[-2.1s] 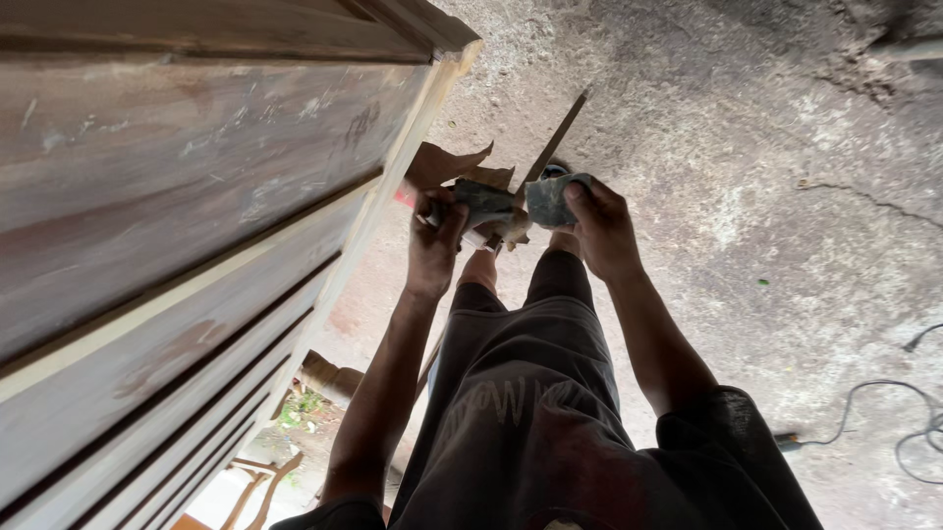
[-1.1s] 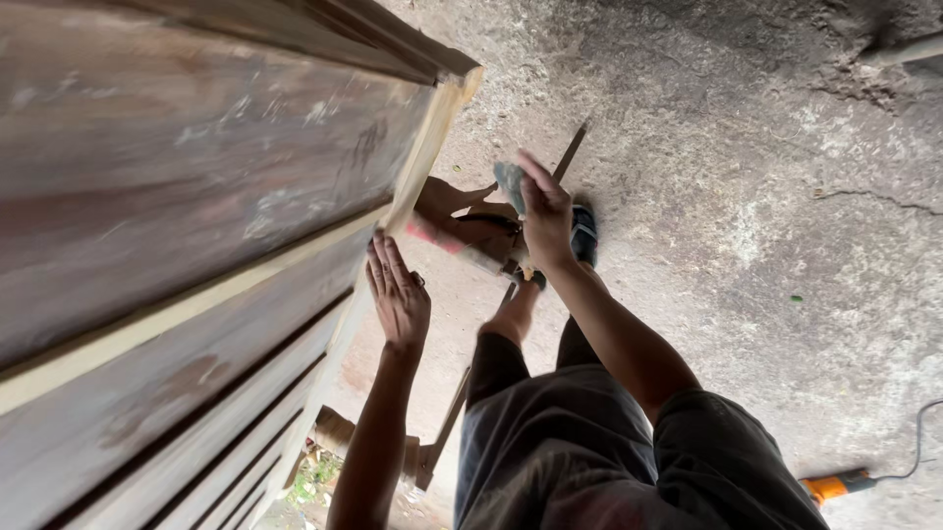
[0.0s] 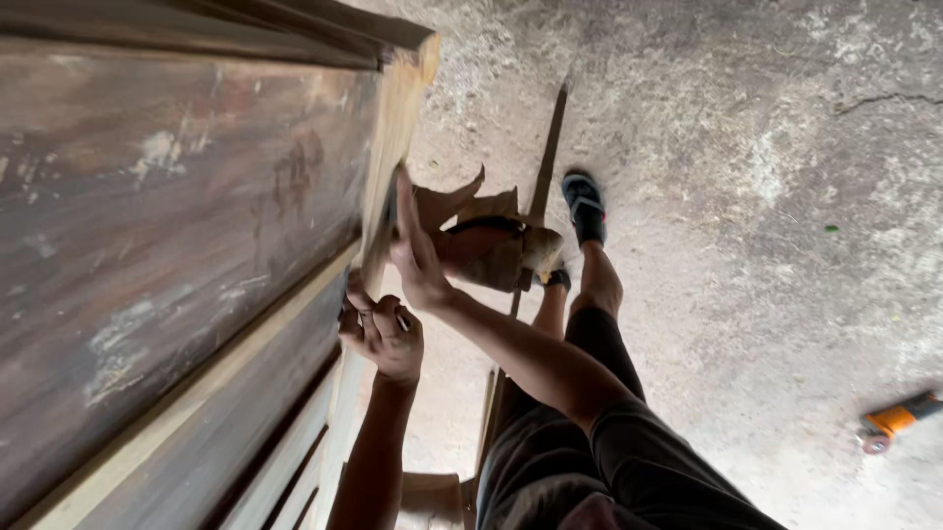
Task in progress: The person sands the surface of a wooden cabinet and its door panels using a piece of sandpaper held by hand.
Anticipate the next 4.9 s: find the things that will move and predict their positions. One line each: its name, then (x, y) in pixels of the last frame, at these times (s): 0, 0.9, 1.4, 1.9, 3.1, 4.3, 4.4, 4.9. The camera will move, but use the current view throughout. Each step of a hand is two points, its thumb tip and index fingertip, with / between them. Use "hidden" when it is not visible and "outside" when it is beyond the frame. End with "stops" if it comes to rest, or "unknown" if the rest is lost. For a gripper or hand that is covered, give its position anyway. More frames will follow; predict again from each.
flat gray sandpaper piece: (393, 203) (389, 200) (415, 98) (395, 179) (397, 128) (396, 85) (420, 32) (415, 106)
left hand: (376, 297)/(392, 303) (397, 274)/(390, 289) (381, 286)/(392, 290) (375, 280)/(392, 289) (378, 285)/(391, 288) (377, 280)/(392, 287) (378, 278)/(392, 289) (378, 293)/(392, 294)
right hand: (406, 216)/(408, 152) (404, 222)/(412, 146) (395, 137)/(396, 85) (408, 178)/(415, 123) (367, 208)/(407, 123) (366, 132)/(413, 53) (396, 63)/outside (395, 126)/(405, 76)

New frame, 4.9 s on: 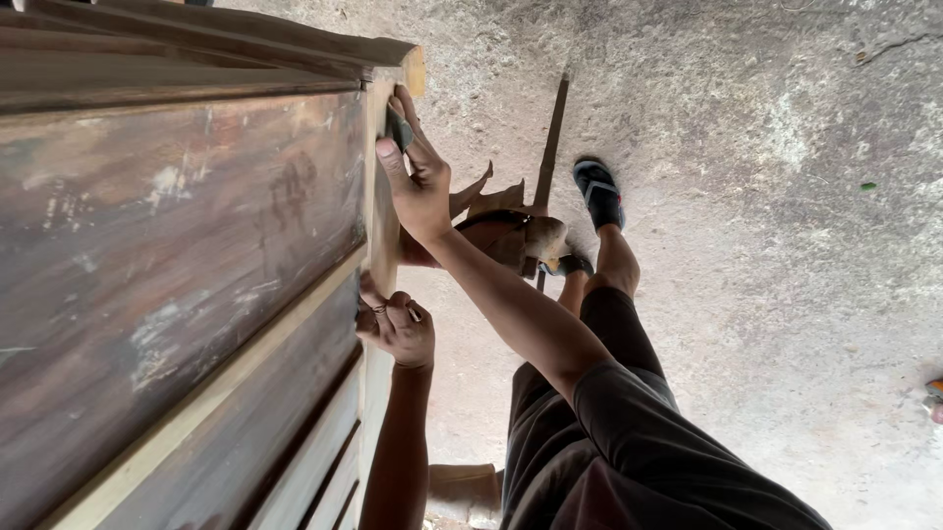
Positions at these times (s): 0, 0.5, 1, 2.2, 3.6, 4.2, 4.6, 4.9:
flat gray sandpaper piece: (398, 127) (381, 94) (389, 90) (391, 99) (393, 165) (397, 234) (592, 245) (660, 309)
left hand: (390, 299)/(402, 299) (391, 283)/(405, 288) (396, 278)/(404, 281) (398, 282)/(404, 289) (393, 290)/(402, 296) (387, 292)/(393, 303) (387, 415)/(379, 402) (401, 476)/(381, 464)
right hand: (381, 146)/(387, 102) (378, 143)/(379, 100) (396, 120)/(397, 79) (393, 120)/(397, 77) (393, 158)/(401, 116) (393, 230)/(384, 217) (602, 244)/(588, 227) (671, 304)/(655, 284)

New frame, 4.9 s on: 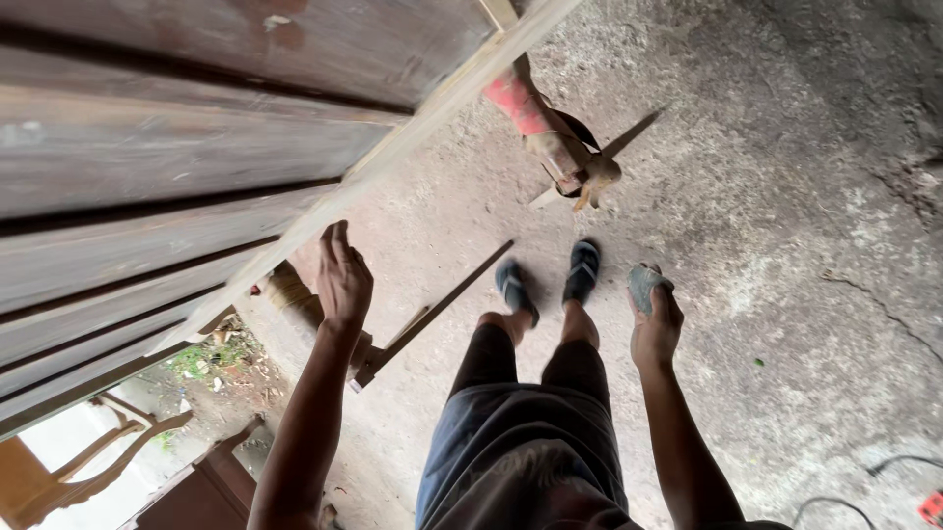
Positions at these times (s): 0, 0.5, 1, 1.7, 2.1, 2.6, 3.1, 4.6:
flat gray sandpaper piece: (645, 286) (494, 209) (490, 98) (517, 81) (499, 127) (460, 107) (446, 121) (497, 61)
folded dark sandpaper bundle: hidden hidden hidden (398, 200) (338, 246) (358, 224) (346, 208) (389, 203)
left hand: (346, 246)/(341, 221) (379, 190)/(378, 155) (402, 185)/(404, 165) (403, 176)/(400, 172) (325, 225)/(329, 202) (354, 205)/(359, 202) (358, 200)/(360, 200) (378, 185)/(395, 163)
right hand: (660, 285)/(656, 267) (498, 214)/(502, 192) (480, 95)/(484, 92) (508, 79)/(508, 62) (487, 143)/(503, 124) (435, 127)/(434, 118) (440, 134)/(463, 120) (476, 80)/(501, 63)

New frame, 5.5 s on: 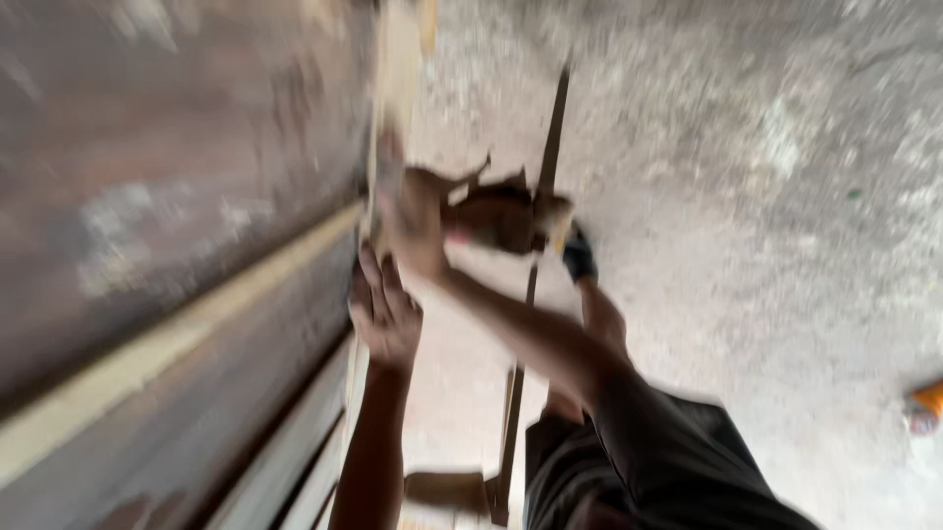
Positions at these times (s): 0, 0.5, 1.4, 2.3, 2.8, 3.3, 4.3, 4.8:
flat gray sandpaper piece: (389, 165) (402, 93) (402, 175) (381, 18) (374, 146) (377, 375) (476, 462) (655, 517)
folded dark sandpaper bundle: hidden hidden (413, 291) (417, 287) (440, 426) outside outside outside
left hand: (384, 279)/(381, 256) (383, 264)/(395, 270) (389, 251)/(402, 261) (389, 265)/(394, 271) (447, 413)/(453, 397) outside/(441, 522) outside outside
right hand: (388, 191)/(392, 152) (398, 119)/(397, 78) (409, 183)/(410, 151) (378, 66)/(382, 11) (371, 167)/(362, 119) (382, 383)/(370, 355) (488, 480)/(469, 457) outside/(672, 508)

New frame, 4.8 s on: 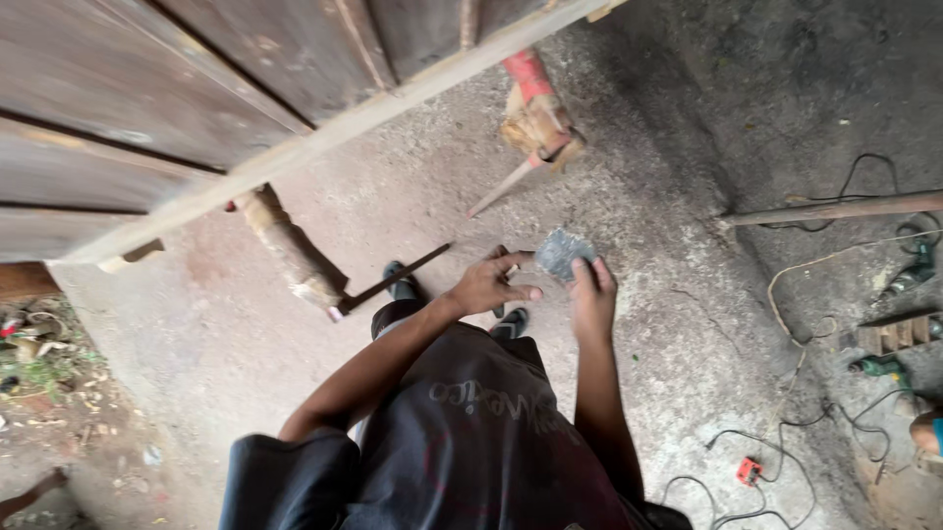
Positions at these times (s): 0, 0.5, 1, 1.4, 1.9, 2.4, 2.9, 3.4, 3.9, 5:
flat gray sandpaper piece: (563, 253) (746, 280) (851, 120) outside outside (668, 37) outside hidden hidden hidden
folded dark sandpaper bundle: (508, 272) (715, 306) (809, 157) (873, 27) outside outside outside outside outside outside
left hand: (535, 293)/(533, 258) (739, 282)/(738, 290) (846, 111)/(843, 114) outside (791, 3)/outside (670, 37)/(659, 34) outside/(638, 6) outside/(601, 2) outside outside
right hand: (580, 262)/(576, 254) (722, 309)/(716, 290) (792, 162)/(791, 138) (852, 36)/(833, 18) outside outside outside outside outside outside

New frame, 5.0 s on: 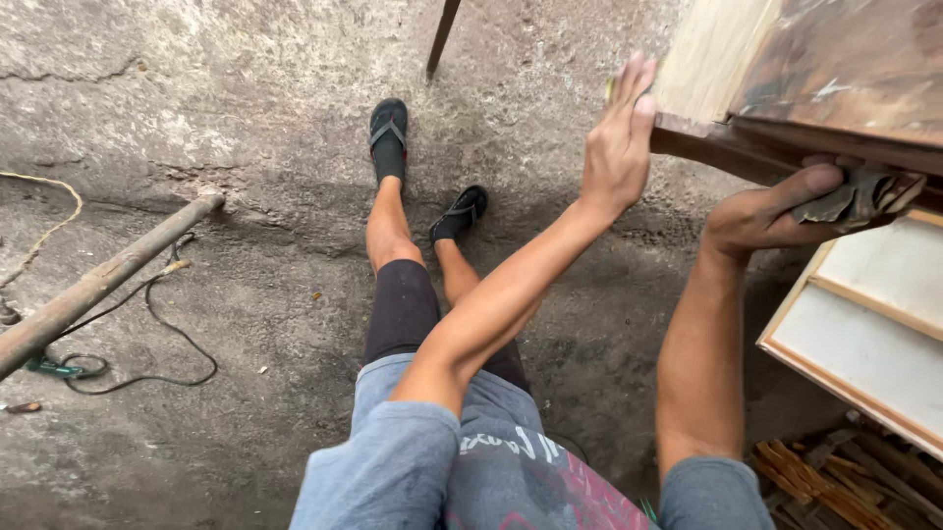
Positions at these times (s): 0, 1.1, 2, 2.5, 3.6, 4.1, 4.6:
flat gray sandpaper piece: hidden hidden hidden hidden (625, 69) (636, 59) (541, 40)
folded dark sandpaper bundle: (858, 197) (855, 193) (863, 184) (856, 177) (847, 196) (849, 202) (778, 182)
left hand: (641, 116)/(645, 78) (603, 120)/(612, 76) (636, 129)/(639, 79) (597, 143)/(608, 102) (615, 93)/(626, 62) (624, 75)/(637, 50) (595, 67)/(609, 45)
right hand: (828, 180)/(904, 177) (823, 174)/(829, 155) (830, 162)/(862, 145) (829, 162)/(886, 148) (827, 172)/(886, 151) (834, 178)/(894, 162) (772, 175)/(822, 146)

